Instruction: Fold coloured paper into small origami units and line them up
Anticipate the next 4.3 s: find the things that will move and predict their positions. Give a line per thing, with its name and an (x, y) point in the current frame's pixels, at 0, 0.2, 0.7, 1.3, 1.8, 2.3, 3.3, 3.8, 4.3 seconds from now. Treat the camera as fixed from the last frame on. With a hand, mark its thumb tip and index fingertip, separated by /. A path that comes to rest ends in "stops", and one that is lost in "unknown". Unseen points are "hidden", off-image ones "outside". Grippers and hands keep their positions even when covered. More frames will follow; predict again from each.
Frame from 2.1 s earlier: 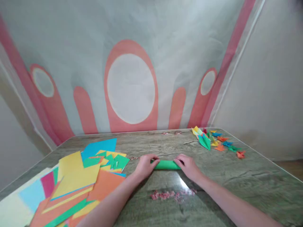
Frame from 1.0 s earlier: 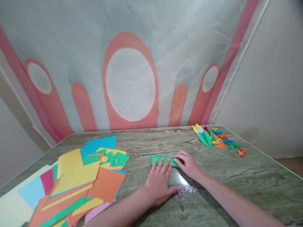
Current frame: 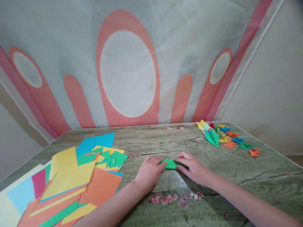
left hand: (164, 169)/(168, 164) (164, 166)/(168, 163) (164, 164)/(166, 161) (164, 166)/(167, 162) (163, 164)/(165, 160) (163, 165)/(165, 160) (168, 173)/(165, 162) (166, 167)/(165, 158) (166, 167)/(165, 158)
right hand: (178, 167)/(173, 163) (179, 166)/(174, 161) (179, 165)/(174, 161) (179, 164)/(175, 161) (180, 164)/(176, 161) (180, 164)/(177, 161) (175, 173)/(167, 166) (174, 171)/(167, 163) (172, 173)/(167, 165)

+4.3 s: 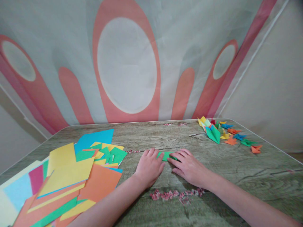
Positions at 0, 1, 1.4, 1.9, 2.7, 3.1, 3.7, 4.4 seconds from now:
left hand: (166, 163)/(165, 154) (166, 164)/(165, 154) (174, 173)/(171, 161) (163, 169)/(161, 160) (153, 169)/(153, 163) (155, 163)/(153, 162) (161, 162)/(161, 150) (162, 163)/(162, 153)
right hand: (173, 170)/(168, 161) (175, 169)/(170, 162) (177, 166)/(170, 162) (177, 166)/(170, 163) (188, 166)/(187, 169) (188, 165)/(187, 169) (182, 160)/(178, 152) (180, 163)/(176, 151)

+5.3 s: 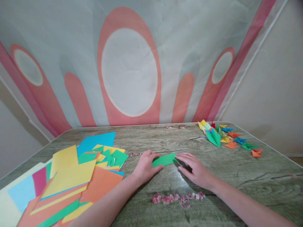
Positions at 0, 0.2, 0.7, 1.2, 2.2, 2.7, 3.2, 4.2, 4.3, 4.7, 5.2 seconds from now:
green folded paper: (165, 160) (165, 160) (165, 160) (168, 160) (168, 162) (168, 163) (165, 154) (165, 156) (165, 156) (167, 159) (168, 160)
left hand: (163, 167)/(161, 157) (162, 167)/(160, 159) (162, 168)/(161, 157) (161, 165)/(163, 162) (165, 172)/(168, 166) (164, 176)/(173, 169) (160, 160)/(163, 156) (170, 176)/(170, 159) (170, 175)/(170, 160) (165, 172)/(172, 164) (166, 170)/(170, 164)
right hand: (181, 168)/(175, 158) (181, 167)/(175, 157) (182, 168)/(175, 157) (186, 164)/(178, 155) (181, 169)/(174, 164) (184, 171)/(171, 165) (170, 154)/(171, 158) (169, 156)/(167, 148) (169, 154)/(167, 151) (170, 157)/(169, 153) (171, 158)/(172, 154)

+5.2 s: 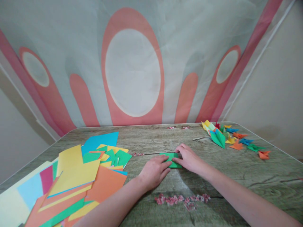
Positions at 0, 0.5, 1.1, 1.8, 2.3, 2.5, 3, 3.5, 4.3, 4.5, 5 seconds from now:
green folded paper: (171, 160) (171, 161) (172, 157) (173, 151) (173, 151) (173, 152) (172, 152) (172, 153) (172, 154) (173, 154) (177, 155)
left hand: (170, 170)/(174, 165) (167, 162)/(167, 153) (169, 156)/(166, 155) (171, 145)/(170, 146) (171, 145)/(170, 146) (172, 147)/(170, 147) (172, 147)/(170, 147) (172, 147)/(170, 147) (171, 147)/(170, 148) (169, 145)/(169, 148) (178, 156)/(179, 151)
right hand: (174, 158)/(176, 155) (175, 161)/(176, 155) (173, 153)/(176, 151) (177, 145)/(175, 146) (177, 145)/(174, 146) (176, 146)/(174, 147) (176, 147)/(174, 147) stops

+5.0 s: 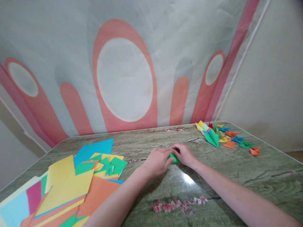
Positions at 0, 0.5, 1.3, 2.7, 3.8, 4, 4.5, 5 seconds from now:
green folded paper: (173, 158) (172, 158) (169, 158) (168, 156) (165, 152) stops
left hand: (173, 160)/(175, 154) (174, 172)/(174, 157) (172, 179)/(173, 165) (171, 174)/(164, 167) (167, 168)/(167, 158) (167, 168)/(166, 157) (168, 169)/(166, 157) (168, 171)/(166, 157)
right hand: (172, 150)/(172, 152) (172, 150)/(171, 152) (172, 150)/(172, 152) (172, 148)/(172, 151) (176, 148)/(169, 148) (169, 158)/(164, 158) (168, 162)/(164, 160) (175, 159)/(176, 161)

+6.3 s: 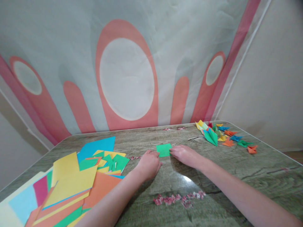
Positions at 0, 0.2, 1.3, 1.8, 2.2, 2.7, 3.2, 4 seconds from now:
left hand: (163, 164)/(160, 162) (162, 161)/(160, 161) (159, 163)/(161, 163) (157, 163)/(160, 163) (155, 164)/(165, 159) (160, 164)/(164, 160) stops
right hand: (173, 155)/(172, 157) (173, 155)/(172, 156) (169, 160)/(169, 161) (169, 156)/(171, 159) stops

